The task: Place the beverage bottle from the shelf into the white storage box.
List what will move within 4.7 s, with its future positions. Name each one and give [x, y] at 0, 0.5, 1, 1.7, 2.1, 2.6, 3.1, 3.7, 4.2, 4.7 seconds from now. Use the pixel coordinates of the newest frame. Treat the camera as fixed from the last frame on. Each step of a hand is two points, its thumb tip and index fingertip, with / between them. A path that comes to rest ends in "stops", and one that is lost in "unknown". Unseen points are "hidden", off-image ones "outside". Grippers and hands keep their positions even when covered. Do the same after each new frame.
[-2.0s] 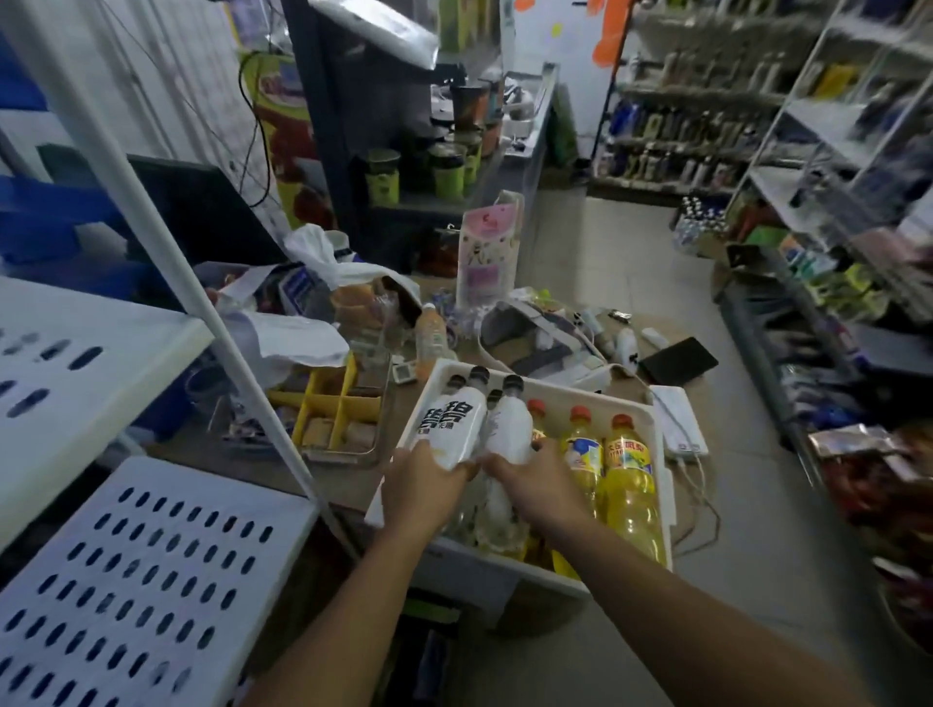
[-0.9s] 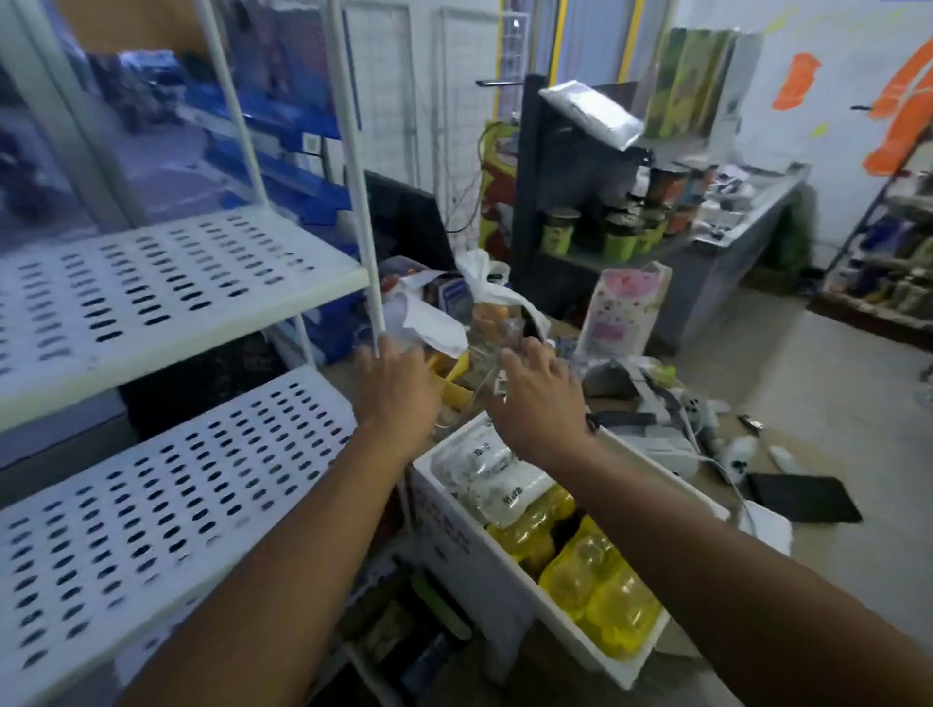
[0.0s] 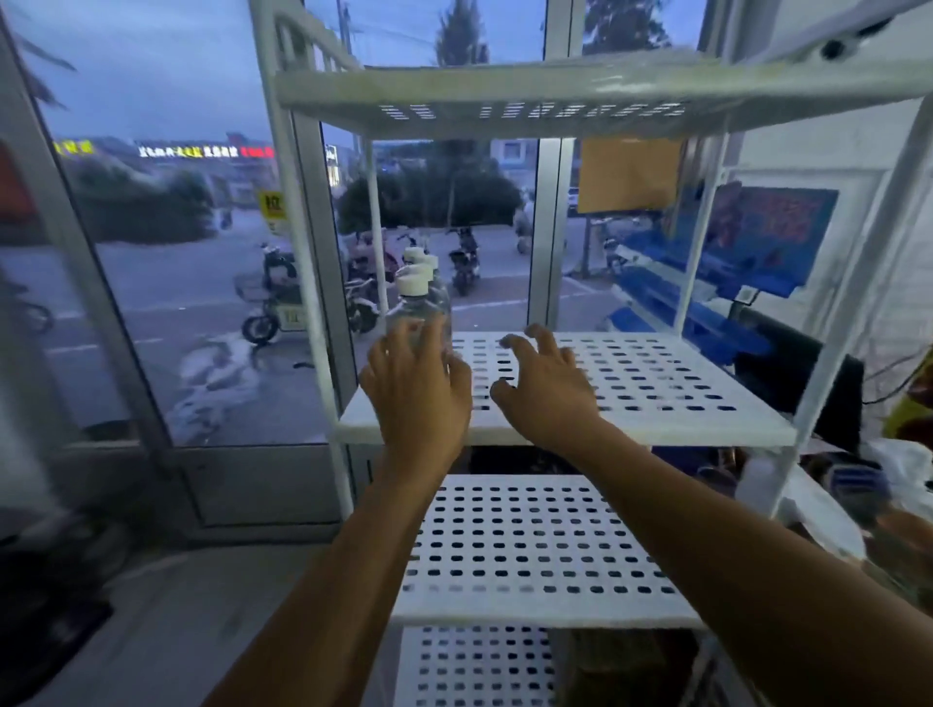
clear Forest Soda bottle: [417, 332] [410, 346] [391, 352] [703, 417] outside outside outside outside stops
clear Forest Soda bottle: [434, 313] [434, 313] [434, 320] [866, 431] outside outside outside outside stops
left hand: [451, 355]/[437, 319] [431, 352]/[386, 317] [407, 349]/[369, 320] [759, 434]/[707, 370] outside outside outside [921, 608]/[919, 565] [668, 410]/[662, 372] [492, 324]/[465, 272]
right hand: [493, 380]/[503, 335] [437, 336]/[450, 307] [404, 340]/[420, 330] [801, 429]/[891, 401] outside outside outside outside [757, 473]/[776, 419] [582, 373]/[592, 329]

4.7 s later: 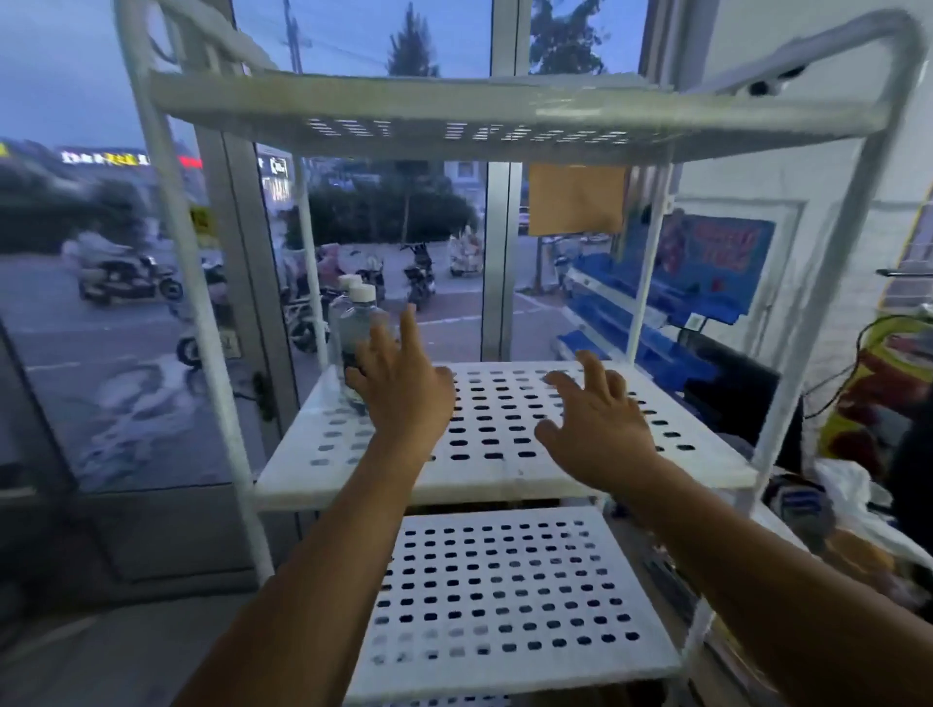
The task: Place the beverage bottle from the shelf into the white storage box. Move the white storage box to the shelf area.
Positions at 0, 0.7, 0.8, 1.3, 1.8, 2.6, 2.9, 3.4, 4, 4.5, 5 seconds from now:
clear Forest Soda bottle: [364, 343] [344, 346] [338, 351] [332, 349] [428, 348] outside outside outside outside stops
clear Forest Soda bottle: [344, 321] [344, 321] [344, 321] [372, 326] [513, 331] outside outside outside outside stops
left hand: [436, 366]/[404, 309] [379, 342]/[324, 319] [371, 342]/[315, 321] [368, 338]/[314, 312] [471, 335]/[431, 301] outside outside outside [897, 676]/[868, 666] outside outside/[865, 702]
right hand: [535, 419]/[544, 369] [366, 352]/[396, 317] [351, 345]/[374, 319] [345, 353]/[380, 324] [477, 348]/[521, 316] outside outside outside outside outside outside

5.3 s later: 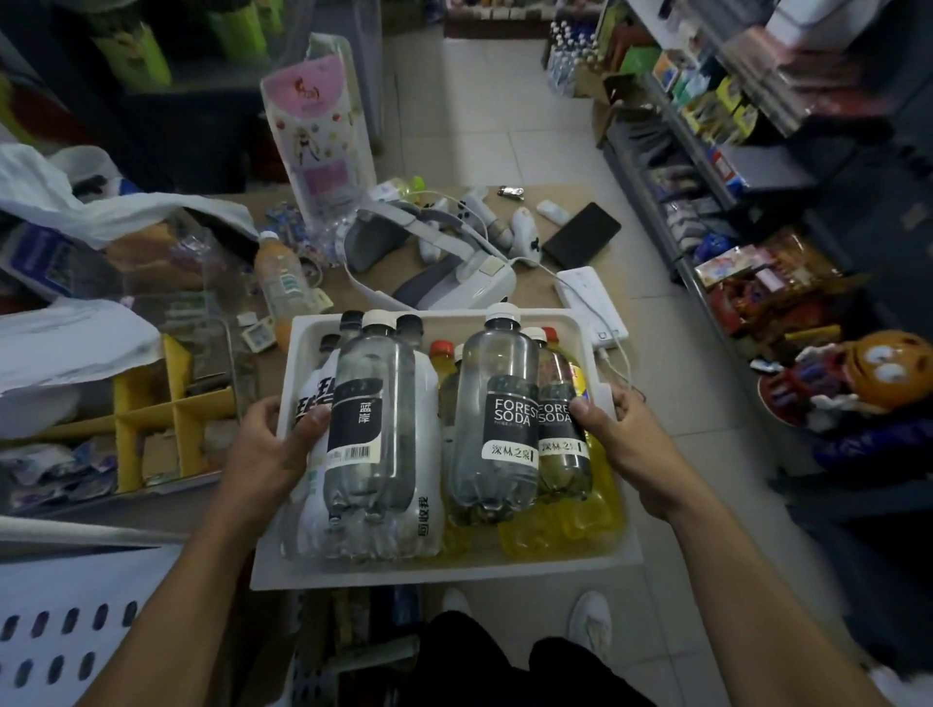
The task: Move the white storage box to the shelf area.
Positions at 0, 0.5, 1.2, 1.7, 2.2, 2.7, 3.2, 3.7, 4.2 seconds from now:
white storage box: [445, 452] [532, 503] [844, 483] [835, 281] [738, 104] outside outside outside outside
left hand: [332, 401]/[302, 394] [418, 417]/[402, 423] [758, 400]/[743, 376] [751, 221]/[762, 207] [676, 63]/[685, 47] outside outside outside outside
right hand: [561, 400]/[576, 392] [712, 470]/[694, 477] outside outside [824, 53]/[813, 65] outside outside outside outside

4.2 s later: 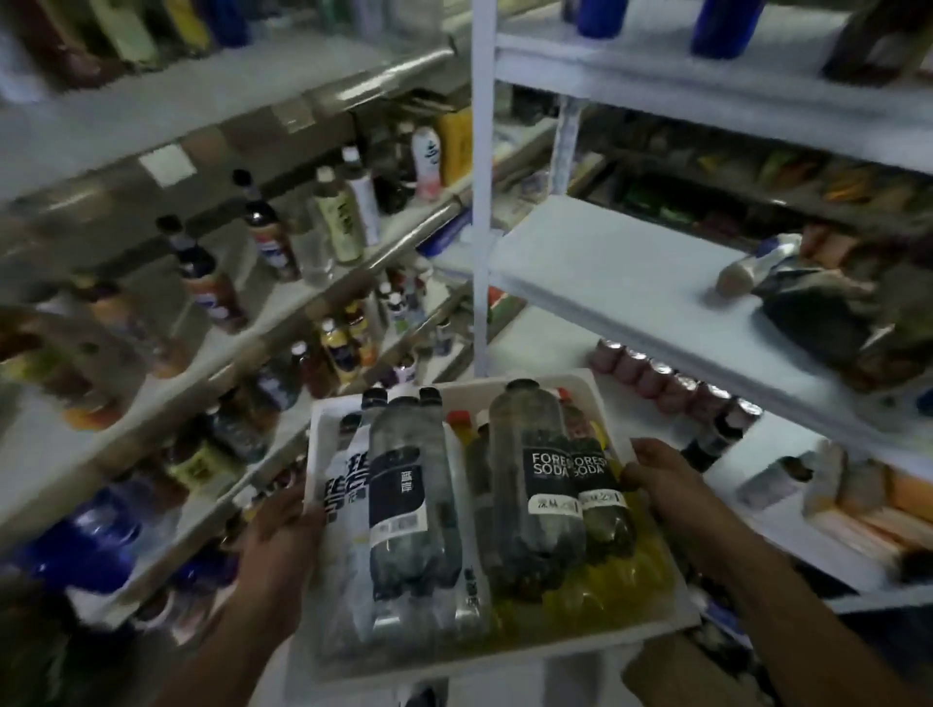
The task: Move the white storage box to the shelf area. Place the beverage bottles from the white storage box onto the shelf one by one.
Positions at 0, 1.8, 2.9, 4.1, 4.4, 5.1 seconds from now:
white storage box: [488, 532] [628, 274] stops
clear Forest Soda bottle: [411, 496] [633, 183] [607, 195] [322, 158] outside outside
clear Forest Soda bottle: [534, 488] [659, 181] [638, 199] [382, 136] [103, 70] outside
left hand: [314, 504]/[327, 486] [643, 156]/[646, 153] [623, 167]/[602, 187] [333, 149]/[313, 152] [34, 90]/[3, 72] outside
right hand: [610, 480]/[603, 454] [657, 161]/[660, 168] [629, 170]/[651, 204] [372, 131]/[371, 154] [96, 79]/[107, 83] outside

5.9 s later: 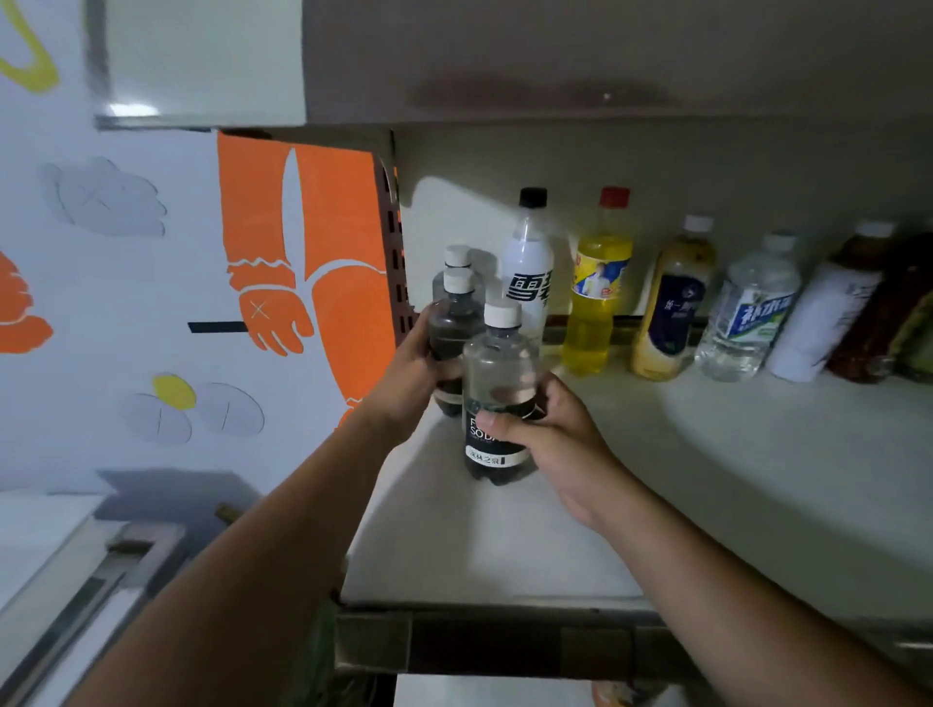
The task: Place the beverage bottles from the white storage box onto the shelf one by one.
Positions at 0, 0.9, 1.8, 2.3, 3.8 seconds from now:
clear Forest Soda bottle: [500, 394] [461, 373] [454, 387] stops
left hand: [461, 379]/[468, 319] [432, 330]/[465, 340] [381, 393]/[378, 409] outside unknown
right hand: [475, 420]/[495, 381] [498, 328]/[460, 338] [566, 414]/[580, 387] outside unknown

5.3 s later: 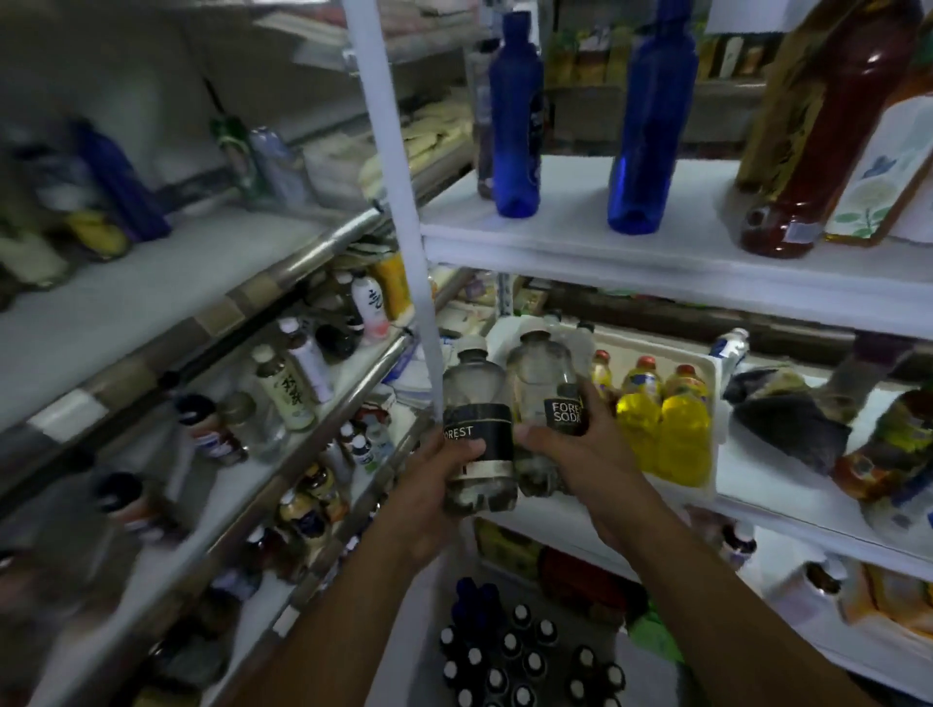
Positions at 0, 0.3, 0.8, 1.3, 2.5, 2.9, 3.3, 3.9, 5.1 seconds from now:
clear Forest Soda bottle: [478, 426] [256, 462] outside hidden hidden hidden hidden hidden hidden
clear Forest Soda bottle: [547, 408] [291, 424] outside hidden hidden hidden hidden hidden hidden
left hand: [484, 447]/[487, 427] [281, 492]/[280, 453] outside unknown
right hand: [513, 426]/[547, 374] [291, 445]/[332, 352] outside outside unknown

